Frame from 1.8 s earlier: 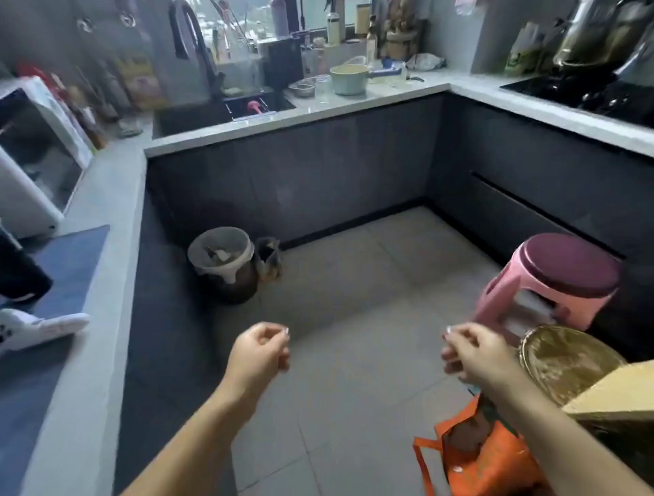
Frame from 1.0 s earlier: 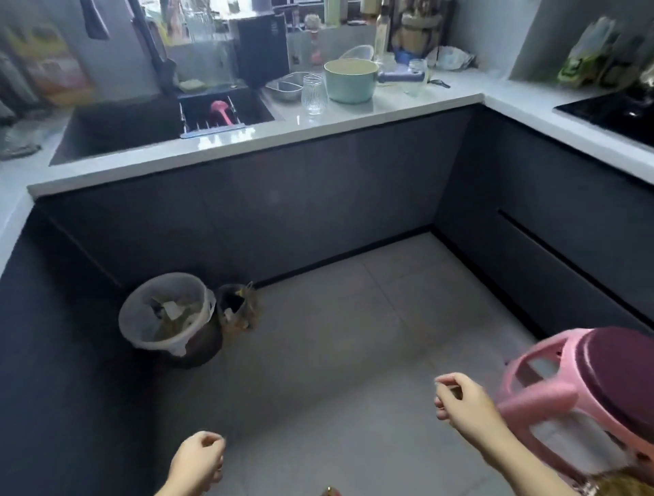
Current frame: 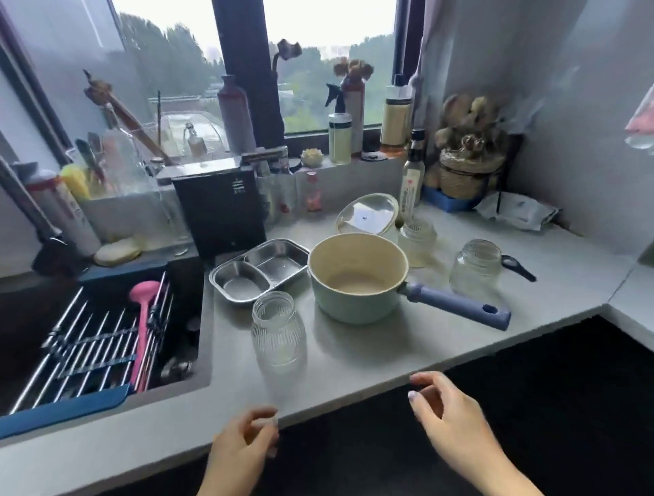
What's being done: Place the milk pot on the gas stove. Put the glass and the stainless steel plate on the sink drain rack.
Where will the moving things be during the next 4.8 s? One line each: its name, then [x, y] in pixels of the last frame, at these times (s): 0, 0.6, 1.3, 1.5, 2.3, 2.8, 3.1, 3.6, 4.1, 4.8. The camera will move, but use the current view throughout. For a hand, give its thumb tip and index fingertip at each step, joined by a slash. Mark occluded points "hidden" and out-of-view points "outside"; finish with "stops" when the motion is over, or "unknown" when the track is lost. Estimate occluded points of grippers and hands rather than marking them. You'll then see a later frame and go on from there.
mint green milk pot with purple handle: [358, 276] [358, 269] [499, 293] outside hidden hidden hidden hidden hidden hidden
left hand: [273, 423]/[280, 417] [357, 310]/[363, 309] [498, 373]/[500, 362] outside unknown
right hand: [406, 392]/[403, 383] [433, 313]/[440, 306] [560, 427]/[587, 434] outside unknown

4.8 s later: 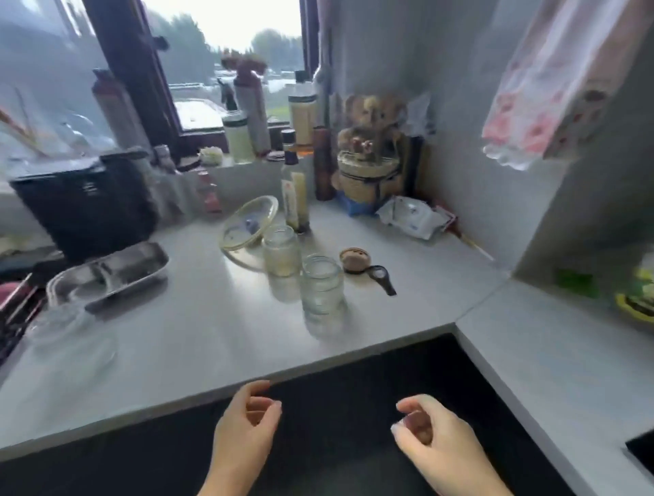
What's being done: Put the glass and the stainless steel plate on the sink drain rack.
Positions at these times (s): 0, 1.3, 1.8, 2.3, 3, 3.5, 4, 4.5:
clear ribbed glass jar: [72, 343] [82, 351] outside outside outside outside outside outside
wide clear glass jar: [322, 285] [137, 282] [7, 275] outside outside outside stops
left hand: [283, 404]/[280, 387] [118, 354]/[37, 344] outside outside outside outside outside outside
right hand: [390, 429]/[393, 415] [117, 310]/[142, 264] outside/[12, 260] outside outside outside outside outside

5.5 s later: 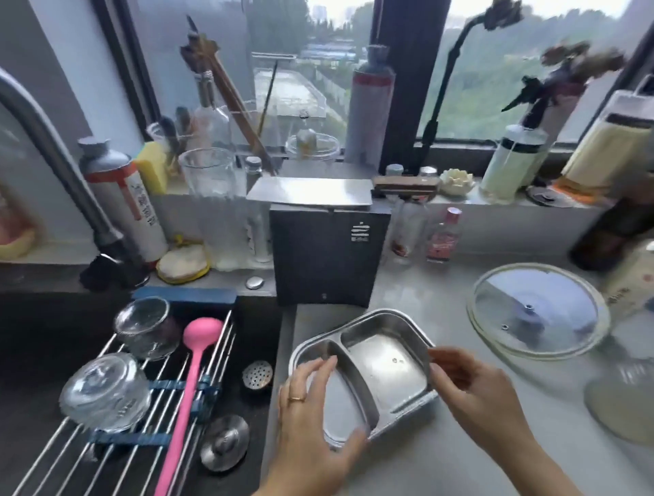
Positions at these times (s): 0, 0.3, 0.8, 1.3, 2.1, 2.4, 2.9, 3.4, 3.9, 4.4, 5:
yellowish ribbed glass jar: [623, 401] [623, 401] [620, 400] [530, 412] [66, 459] [65, 455] outside outside outside hidden hidden
stainless steel divided plate: [365, 374] [365, 374] [365, 374] [365, 374] [382, 372] [383, 371] [266, 381] [139, 391] [70, 377] [123, 374] [142, 358]
left hand: [373, 430]/[341, 356] [562, 465]/[519, 385] outside/[594, 363] [564, 471]/[513, 379] [107, 461]/[30, 425] [107, 457]/[34, 424] [100, 480]/[169, 425] outside/[102, 433] [29, 442]/outside [114, 422]/[71, 390] [136, 401]/[74, 357]
right hand: [424, 372]/[420, 362] [620, 439]/[629, 427] outside [572, 451]/[572, 426] [363, 438]/[361, 453] [365, 438]/[359, 448] [248, 453]/[237, 469] [130, 446]/[114, 450] [187, 413]/[189, 415] [210, 401]/[208, 407] [213, 404]/[209, 410]

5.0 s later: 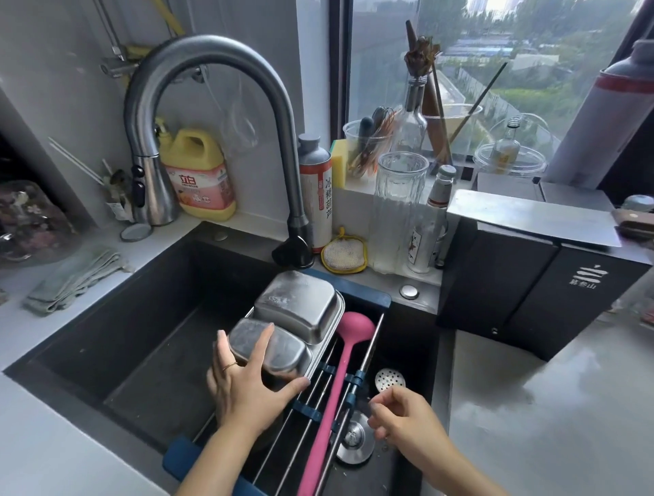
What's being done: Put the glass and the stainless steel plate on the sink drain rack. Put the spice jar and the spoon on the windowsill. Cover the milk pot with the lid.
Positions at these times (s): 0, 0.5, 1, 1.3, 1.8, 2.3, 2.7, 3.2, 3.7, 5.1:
stainless steel divided plate: [286, 327] [255, 311] [255, 311] [255, 311] [255, 311] [255, 311] [255, 311] [255, 311] [255, 311] hidden
round gold jar lid: outside outside outside outside outside outside outside [540, 201] [512, 170] [555, 183]
small black spoon: hidden hidden hidden hidden hidden outside outside [618, 214] [562, 191] [596, 200]
left hand: [309, 376]/[269, 320] [418, 407]/[369, 321] outside outside outside outside outside [579, 224]/[538, 170] [537, 186]/[505, 147] outside
right hand: [372, 406]/[369, 410] [490, 436]/[486, 435] outside outside outside outside outside [635, 209]/[634, 214] [576, 184]/[568, 189] outside

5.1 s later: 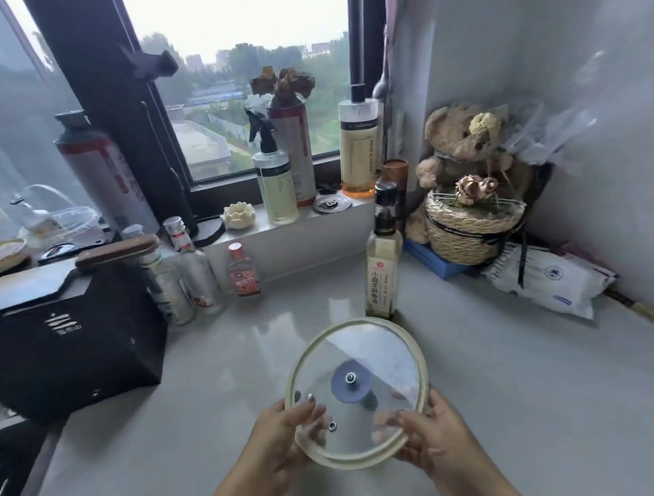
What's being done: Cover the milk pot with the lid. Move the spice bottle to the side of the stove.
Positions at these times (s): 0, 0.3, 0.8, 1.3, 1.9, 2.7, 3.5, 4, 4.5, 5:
glass pot lid with purple knob: [357, 392] [391, 384] [364, 422] outside hidden hidden hidden hidden hidden hidden
left hand: [318, 409]/[311, 394] [353, 419]/[345, 397] [254, 419]/[253, 394] [389, 482]/[398, 462] unknown
right hand: [389, 417]/[389, 400] [423, 367]/[389, 405] [364, 407]/[386, 422] outside unknown

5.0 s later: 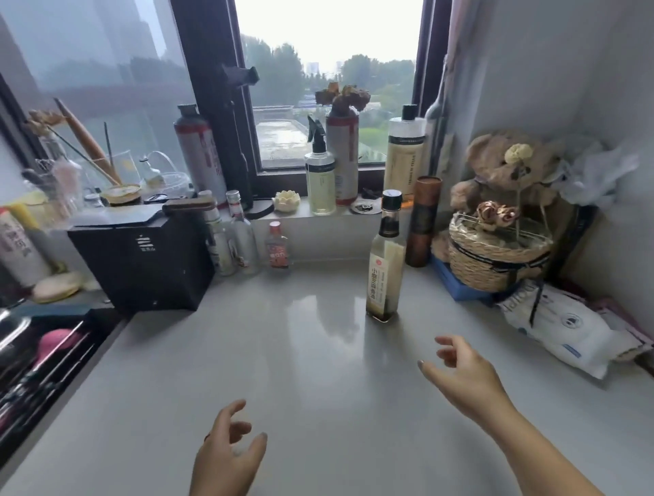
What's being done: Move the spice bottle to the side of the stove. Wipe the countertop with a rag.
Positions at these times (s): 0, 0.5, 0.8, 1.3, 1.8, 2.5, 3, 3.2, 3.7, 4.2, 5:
seasoning bottle with black cap: [385, 261] [389, 268] [511, 334] outside outside hidden hidden hidden hidden hidden hidden
left hand: [267, 441]/[254, 406] [282, 393]/[275, 359] [365, 401]/[368, 362] [497, 460]/[513, 420] [519, 431]/[527, 395] outside outside outside outside outside outside
right hand: [416, 362]/[432, 339] [367, 293]/[394, 281] [466, 357]/[506, 352] outside outside [266, 490]/[244, 468] outside outside outside outside outside

